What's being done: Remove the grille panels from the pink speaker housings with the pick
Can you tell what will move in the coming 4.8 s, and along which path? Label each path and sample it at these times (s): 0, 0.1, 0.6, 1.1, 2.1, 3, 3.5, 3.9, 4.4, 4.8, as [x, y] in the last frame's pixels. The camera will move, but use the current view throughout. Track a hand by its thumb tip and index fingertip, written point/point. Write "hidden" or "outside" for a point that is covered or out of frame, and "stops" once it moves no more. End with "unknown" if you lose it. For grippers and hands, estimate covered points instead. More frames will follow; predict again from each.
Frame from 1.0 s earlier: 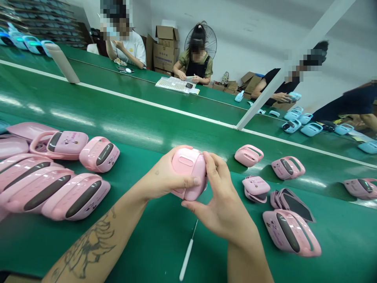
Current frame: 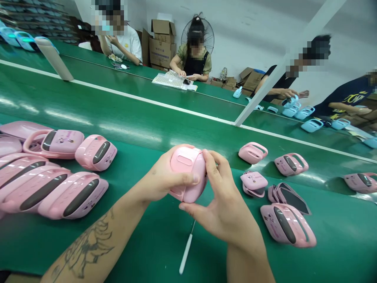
pink speaker housing with handle: [188, 173] [188, 174] [187, 174] [188, 175] [184, 169] [184, 171] [182, 165] [183, 157] [184, 160] [184, 162]
left hand: [202, 179]/[196, 152] [203, 179]/[196, 152] [202, 182]/[196, 153] [204, 178]/[197, 155] [203, 176]/[191, 147] [199, 165]/[197, 155] [194, 175]/[189, 140] [189, 176]/[183, 134] [200, 179]/[185, 138] [204, 183]/[188, 139]
right hand: [184, 201]/[201, 150] [185, 201]/[201, 150] [184, 203]/[199, 153] [182, 202]/[200, 150] [179, 196]/[199, 148] [180, 198]/[197, 148] [187, 191]/[191, 156] [188, 188]/[203, 152] [187, 180]/[196, 154] [193, 180]/[199, 155]

